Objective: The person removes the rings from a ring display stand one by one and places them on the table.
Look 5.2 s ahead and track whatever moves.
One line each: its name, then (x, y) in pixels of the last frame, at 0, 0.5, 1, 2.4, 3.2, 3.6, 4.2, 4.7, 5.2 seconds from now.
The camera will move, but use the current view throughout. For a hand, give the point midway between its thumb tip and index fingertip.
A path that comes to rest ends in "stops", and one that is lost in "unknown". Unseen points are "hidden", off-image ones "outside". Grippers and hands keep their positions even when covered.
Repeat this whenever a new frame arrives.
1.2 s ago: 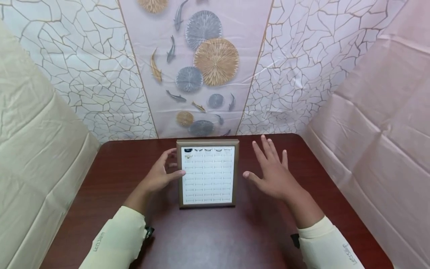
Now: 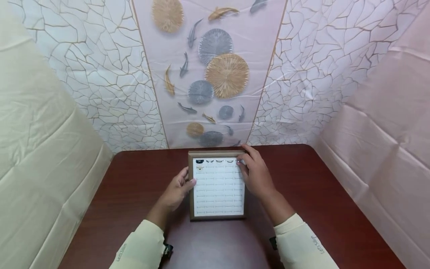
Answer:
silver ring: (239, 161) (238, 161) (240, 161) (280, 186) (279, 196) stops
right hand: (241, 162) (242, 161) (246, 162) (285, 182) (284, 192) (282, 193) (282, 192) (281, 188) (267, 160)

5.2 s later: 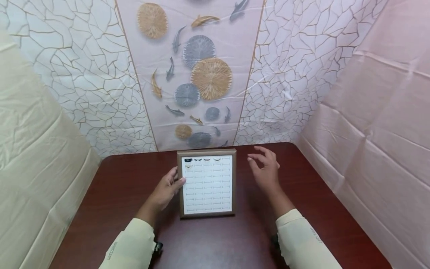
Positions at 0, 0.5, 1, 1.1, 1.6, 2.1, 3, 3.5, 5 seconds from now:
thin gold ring: (217, 159) (217, 159) (217, 159) (217, 159) (217, 160) (218, 160) (239, 159) (258, 161) (259, 190)
right hand: (252, 157) (229, 156) (221, 161) (221, 160) (222, 161) (223, 162) (244, 159) (262, 160) (264, 187)

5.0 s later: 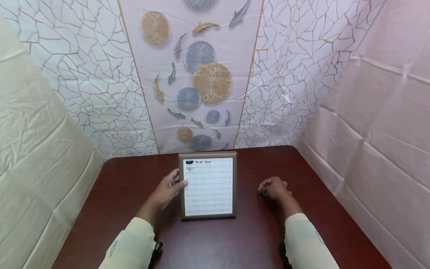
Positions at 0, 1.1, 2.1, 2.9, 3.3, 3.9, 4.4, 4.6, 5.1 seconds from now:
rose gold ring: (208, 161) (208, 161) (208, 161) (208, 161) (208, 161) (208, 163) (208, 165) (210, 166) (223, 167)
right hand: (264, 189) (262, 190) (249, 161) (216, 165) (213, 164) (213, 164) (214, 166) (216, 167) (229, 167)

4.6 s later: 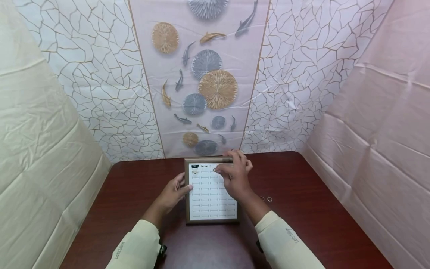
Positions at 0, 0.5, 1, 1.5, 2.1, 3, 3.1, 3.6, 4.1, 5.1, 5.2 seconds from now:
rose gold ring: (215, 170) (228, 171) (251, 169) (271, 176) (278, 192) (273, 200) (272, 200) (271, 205) stops
right hand: (221, 171) (233, 171) (256, 170) (275, 175) (285, 190) (276, 200) (275, 200) (275, 202) (276, 202) (277, 193) (277, 187)

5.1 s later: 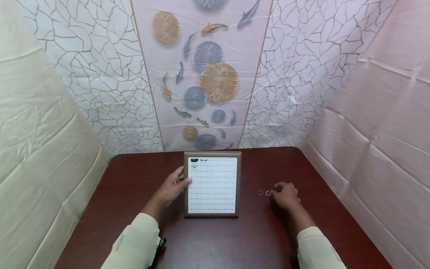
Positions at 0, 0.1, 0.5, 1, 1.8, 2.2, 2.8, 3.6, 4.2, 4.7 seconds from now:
dark patterned ring: (204, 160) (204, 160) (204, 160) (204, 160) (204, 160) (203, 161) (204, 161) (222, 167) (236, 170) (244, 174)
right hand: (276, 188) (277, 182) (260, 164) (236, 154) (208, 162) (208, 161) (209, 162) (227, 169) (241, 171) (250, 175)

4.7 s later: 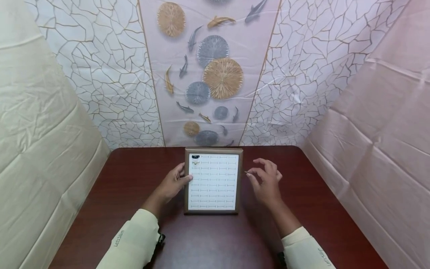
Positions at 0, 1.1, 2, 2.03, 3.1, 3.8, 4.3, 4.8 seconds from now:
dark patterned ring: (247, 172) (264, 192) (262, 196) stops
right hand: (252, 173) (270, 192) (267, 195) (267, 195) (265, 171) (222, 162) (205, 158) (200, 158)

